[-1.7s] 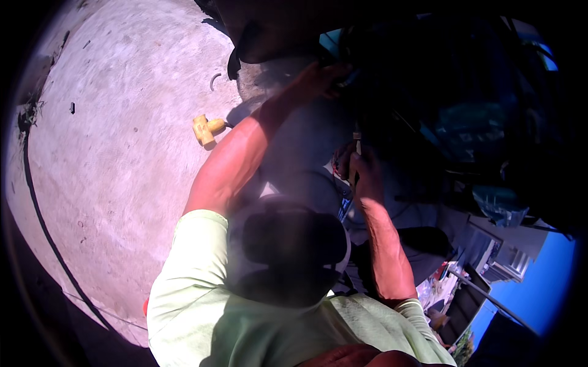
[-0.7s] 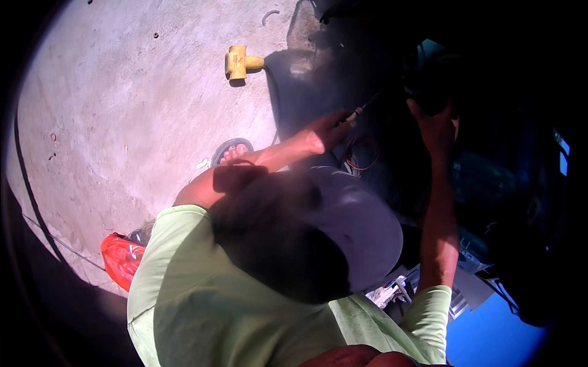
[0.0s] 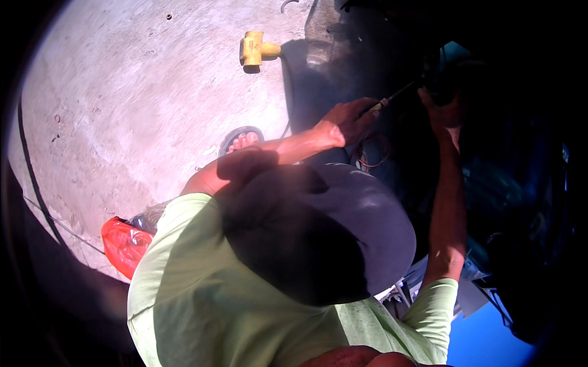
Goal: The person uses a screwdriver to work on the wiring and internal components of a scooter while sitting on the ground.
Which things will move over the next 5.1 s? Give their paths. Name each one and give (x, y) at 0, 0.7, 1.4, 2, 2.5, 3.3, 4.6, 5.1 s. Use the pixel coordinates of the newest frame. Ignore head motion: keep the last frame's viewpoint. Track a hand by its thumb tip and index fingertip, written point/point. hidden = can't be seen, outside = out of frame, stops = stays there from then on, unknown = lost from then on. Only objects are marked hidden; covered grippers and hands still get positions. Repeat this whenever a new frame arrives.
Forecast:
screwdriver with black and cream handle: (382, 103) (388, 104) (382, 96) (383, 86) (380, 89) (365, 85) (366, 80) (367, 76)
left hand: (377, 113)/(375, 104) (382, 119)/(381, 104) (374, 95)/(368, 101) (374, 100)/(371, 88) (363, 84)/(368, 87) (346, 99)/(360, 93) (353, 75)/(358, 74) (360, 84)/(360, 76)
right hand: (419, 90)/(452, 74) (419, 89)/(457, 73) (418, 89)/(457, 72) (418, 87)/(456, 71) (439, 95)/(466, 90) (423, 81)/(420, 74) (417, 74)/(419, 67) (419, 75)/(418, 67)

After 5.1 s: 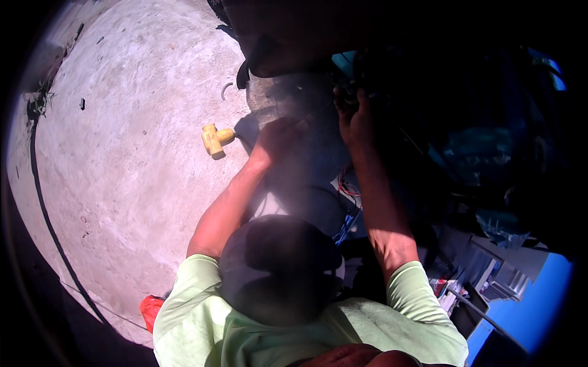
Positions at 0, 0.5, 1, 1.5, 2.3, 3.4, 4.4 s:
left hand: (300, 132)/(300, 125) (300, 128)/(302, 115) (295, 123)/(296, 118) (295, 118)/(289, 109) (303, 134)/(306, 126) (297, 135)/(297, 130) (318, 142)/(310, 122)
right hand: (351, 93)/(350, 86) (353, 94)/(351, 87) (354, 94)/(351, 86) (361, 91)/(355, 83) (357, 94)/(354, 85) (382, 83)/(359, 79) (381, 80)/(355, 82)

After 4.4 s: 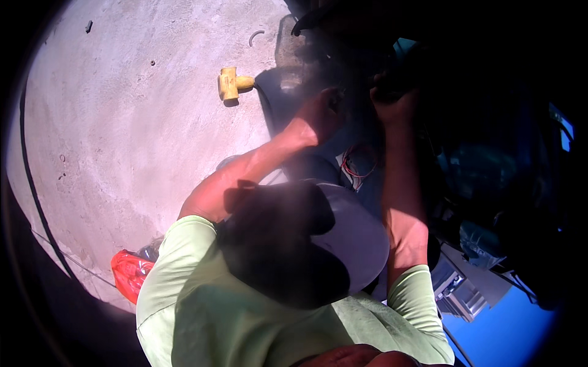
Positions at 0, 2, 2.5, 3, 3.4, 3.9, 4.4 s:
screwdriver with black and cream handle: (342, 95) (358, 116) (359, 109) (351, 105) (348, 111) (346, 109) (350, 113)
left hand: (346, 114)/(340, 93) (347, 118)/(360, 115) (354, 123)/(353, 109) (349, 112)/(352, 111) (333, 104)/(343, 110) (332, 96)/(338, 105) (339, 119)/(340, 120)

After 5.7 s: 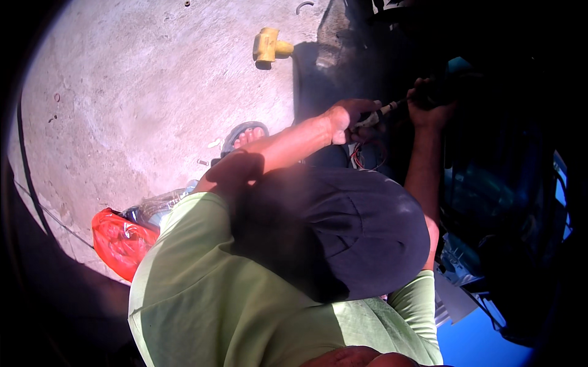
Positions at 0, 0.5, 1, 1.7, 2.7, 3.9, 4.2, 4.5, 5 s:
screwdriver with black and cream handle: (386, 110) (392, 101) (389, 97) (390, 99) (385, 107) (392, 108) (393, 107) (394, 99) (391, 97)
left hand: (375, 103)/(380, 116) (387, 111)/(382, 103) (383, 100)/(376, 99) (383, 99)/(378, 102) (379, 112)/(378, 99) (388, 111)/(389, 114) (388, 111)/(389, 112) (389, 114)/(384, 102) (386, 105)/(382, 103)

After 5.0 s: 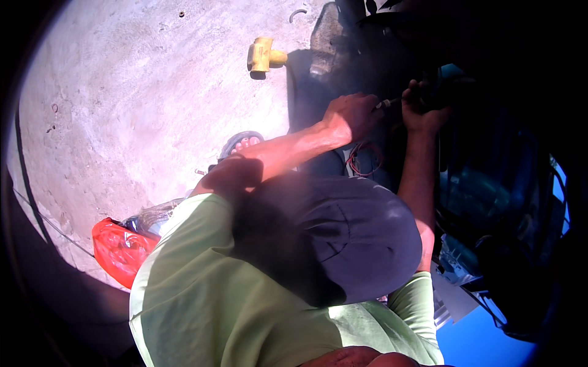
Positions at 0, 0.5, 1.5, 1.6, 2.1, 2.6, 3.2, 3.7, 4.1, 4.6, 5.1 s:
screwdriver with black and cream handle: (384, 104) (379, 102) (360, 97) (367, 98) (371, 96) (368, 95) (370, 92) (370, 92) (365, 95) (369, 96) (370, 98)
left hand: (380, 112)/(375, 109) (372, 99)/(368, 106) (351, 100)/(354, 95) (362, 102)/(363, 94) (365, 96)/(363, 94) (365, 97)/(362, 93) (366, 97)/(367, 85) (362, 101)/(364, 88) (355, 104)/(359, 95) (365, 98)/(370, 97) (365, 106)/(369, 97)
right hand: (457, 98)/(431, 80) (450, 98)/(429, 80) (439, 95)/(424, 81) stops

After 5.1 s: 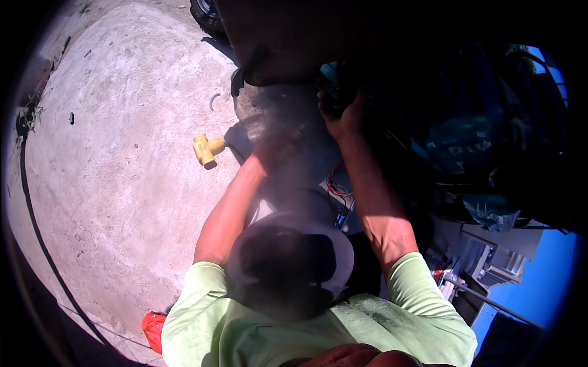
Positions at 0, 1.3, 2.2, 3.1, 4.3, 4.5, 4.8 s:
screwdriver with black and cream handle: (298, 133) (295, 131) (296, 128) (290, 132) (323, 138) (315, 136) (313, 130)
left hand: (297, 142)/(298, 132) (294, 135)/(293, 130) (292, 137)/(293, 127) (286, 139)/(288, 137) (236, 20)/(233, 22) (243, 10)/(247, 8) (244, 18)/(246, 14)
right hand: (360, 86)/(336, 83) (359, 86)/(336, 84) (359, 86)/(336, 82) (341, 98)/(323, 97) (332, 110)/(330, 109) (323, 107)/(324, 105) (321, 103)/(322, 103)

